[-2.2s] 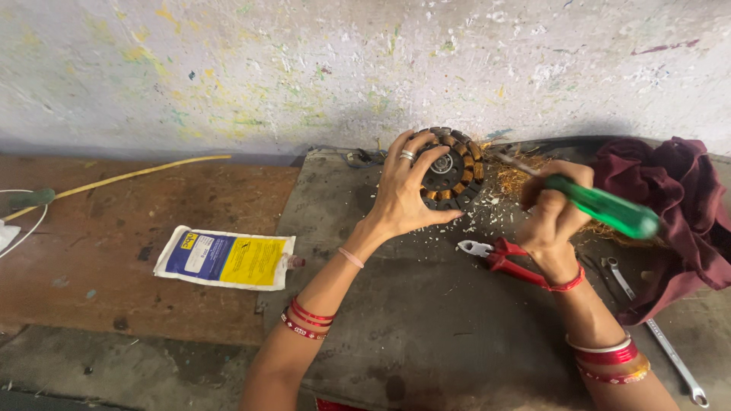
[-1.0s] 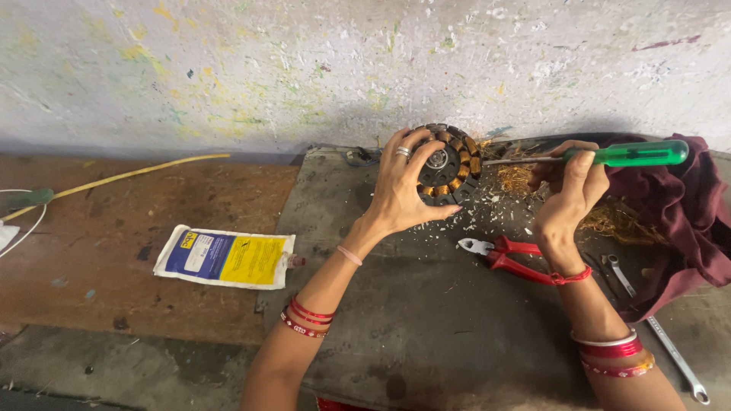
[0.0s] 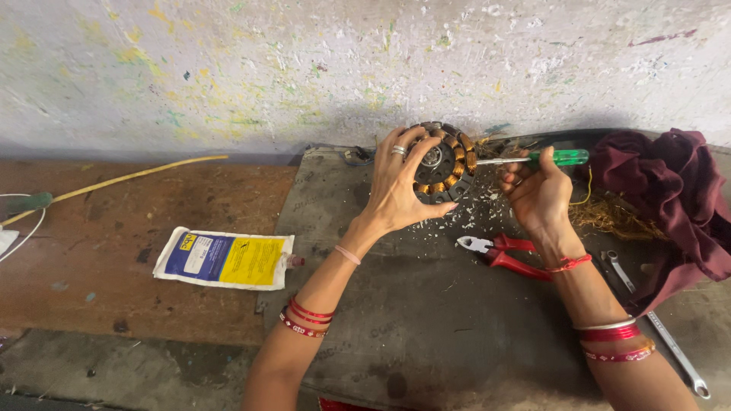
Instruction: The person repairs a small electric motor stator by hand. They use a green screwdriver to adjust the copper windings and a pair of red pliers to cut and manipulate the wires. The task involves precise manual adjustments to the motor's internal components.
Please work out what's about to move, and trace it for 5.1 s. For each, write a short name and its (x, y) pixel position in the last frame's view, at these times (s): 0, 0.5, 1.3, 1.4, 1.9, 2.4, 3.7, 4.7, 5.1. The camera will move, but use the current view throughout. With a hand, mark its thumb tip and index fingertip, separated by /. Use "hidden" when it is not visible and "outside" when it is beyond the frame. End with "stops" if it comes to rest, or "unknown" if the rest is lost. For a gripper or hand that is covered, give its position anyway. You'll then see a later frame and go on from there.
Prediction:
round motor stator with copper windings: (440, 163) (439, 165) (419, 152) (420, 152) (412, 164) (417, 164) (417, 173) stops
green-handled screwdriver: (535, 159) (561, 152) (528, 167) (525, 168) (516, 200) (514, 209) stops
left hand: (450, 207)/(435, 141) (450, 203)/(431, 145) (420, 173)/(398, 146) (416, 172)/(399, 145) (419, 200)/(408, 142) (431, 179)/(423, 148) (424, 187)/(420, 166) stops
right hand: (555, 147)/(526, 155) (574, 144)/(539, 149) (522, 157)/(525, 180) (516, 161)/(527, 181) (498, 196)/(508, 192) (490, 166)/(504, 165) (440, 177)/(441, 168) (435, 181)/(436, 169) (438, 183)/(437, 171)

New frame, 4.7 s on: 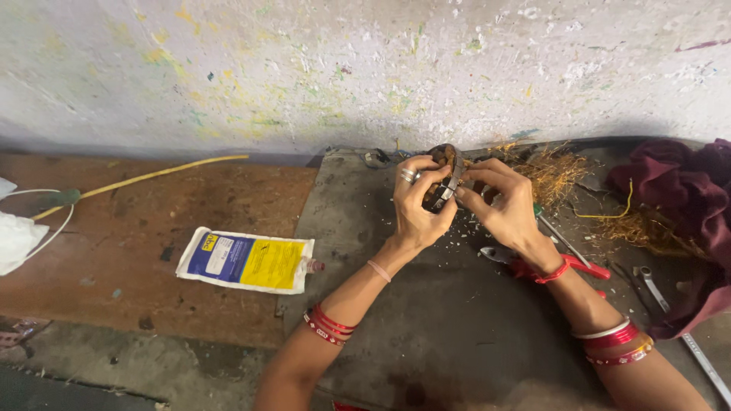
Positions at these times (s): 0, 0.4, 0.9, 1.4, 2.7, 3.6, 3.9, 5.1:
round motor stator with copper windings: (442, 178) (444, 179) (444, 179) (442, 180) (447, 180) (500, 193) stops
left hand: (450, 194)/(447, 169) (450, 197)/(447, 173) (451, 198)/(448, 172) (449, 198)/(445, 168) (454, 196)/(446, 158) (500, 212)/(499, 180) (498, 217)/(496, 180) (501, 214)/(497, 188)
right hand: (462, 188)/(463, 176) (465, 190)/(465, 179) (465, 187)/(467, 178) (468, 180)/(470, 176) (463, 203)/(461, 191) (526, 174)/(524, 163) (518, 184)/(518, 178) (523, 186)/(524, 179)

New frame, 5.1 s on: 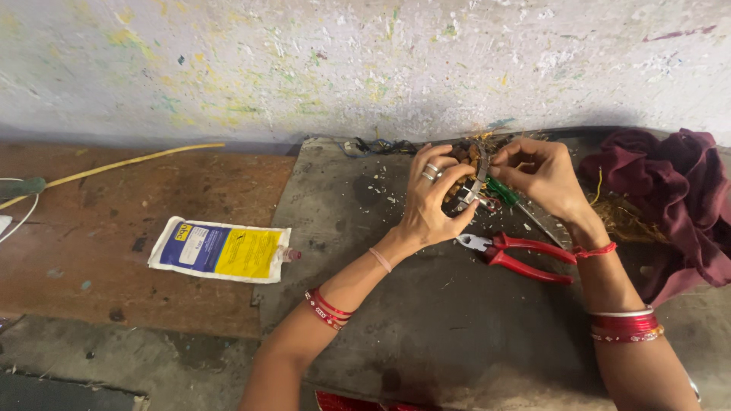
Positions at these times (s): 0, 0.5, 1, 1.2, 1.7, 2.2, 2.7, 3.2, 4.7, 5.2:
right hand: (495, 174)/(497, 167) (490, 187)/(495, 174) (489, 185)/(492, 177) (486, 185)/(490, 176) (485, 182)/(488, 173) (503, 158)/(504, 155) (485, 179)/(491, 161) (486, 178)/(492, 163) (487, 176)/(492, 171) (484, 183)/(489, 175)

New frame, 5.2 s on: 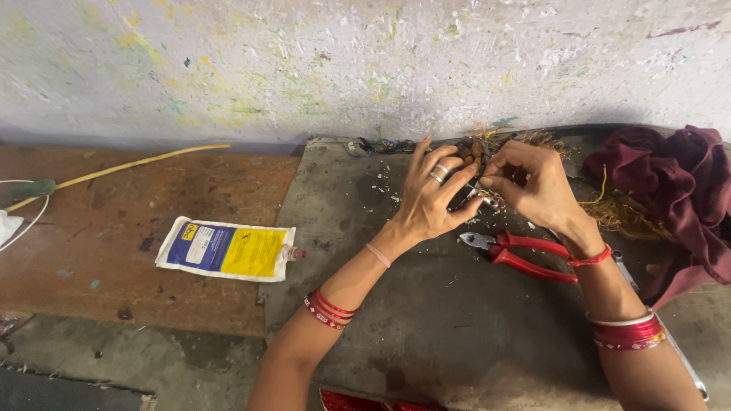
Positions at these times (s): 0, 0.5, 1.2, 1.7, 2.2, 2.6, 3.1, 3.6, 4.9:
left hand: (481, 200)/(474, 170) (481, 196)/(472, 174) (479, 199)/(476, 167) (475, 198)/(471, 170) (472, 167)/(470, 162) (473, 167)/(472, 163) (472, 168)/(474, 160) (473, 168)/(471, 157) (476, 207)/(493, 141)
right hand: (486, 180)/(491, 172) (483, 171)/(488, 164) (539, 130)/(534, 136) (493, 186)/(502, 187) (497, 173)/(500, 180) (494, 175)/(493, 193) (491, 175)/(491, 198) (491, 174)/(490, 192) (523, 167)/(531, 161)

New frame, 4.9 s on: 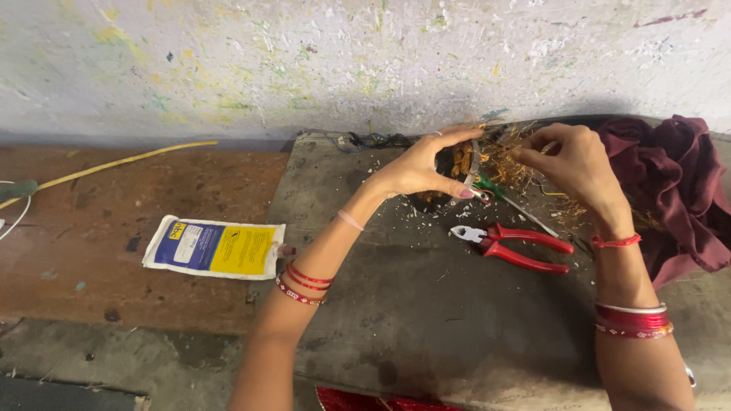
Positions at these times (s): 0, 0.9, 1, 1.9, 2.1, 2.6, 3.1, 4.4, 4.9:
round motor stator with copper windings: (452, 169) (452, 171) (451, 178) (436, 187) (434, 186) (440, 175) stops
green-handled screwdriver: (511, 203) (516, 203) (516, 203) (543, 154) (569, 132) (596, 109) (557, 174) (501, 208) (476, 200)
left hand: (467, 198)/(483, 132) (466, 176)/(480, 136) (466, 189)/(484, 136) (475, 180)/(466, 142) (466, 185)/(462, 156) (464, 158)/(442, 144) (462, 162)/(454, 137) (464, 161)/(459, 144) (462, 158)/(456, 137)
right hand: (514, 157)/(522, 151) (491, 183)/(494, 173) (491, 189)/(495, 175) (542, 131)/(545, 131) (565, 117)/(573, 114) (584, 97)/(607, 95) (558, 161)/(575, 168) (486, 216)/(495, 213) (466, 212)/(456, 195)

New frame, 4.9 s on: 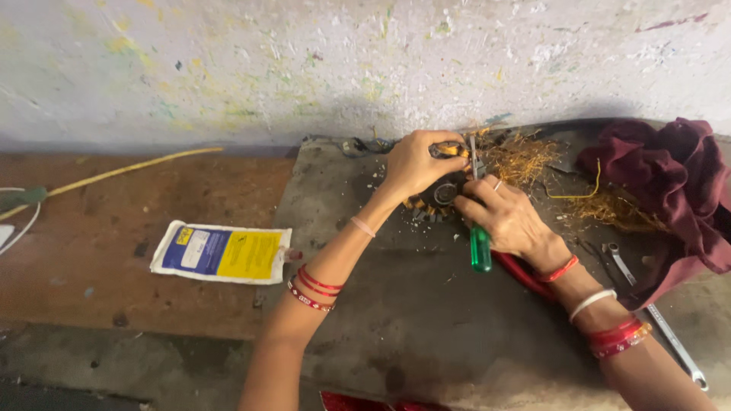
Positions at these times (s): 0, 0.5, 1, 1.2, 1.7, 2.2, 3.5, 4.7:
green-handled screwdriver: (479, 205) (486, 217) (501, 205) (540, 175) (564, 166) (508, 217) stops
right hand: (468, 218)/(458, 201) (469, 210)/(474, 193) (475, 195)/(493, 182) (521, 162)/(519, 162) (546, 140)/(544, 150) (486, 183)/(503, 167) (475, 152)/(476, 130) (460, 130)/(459, 128)

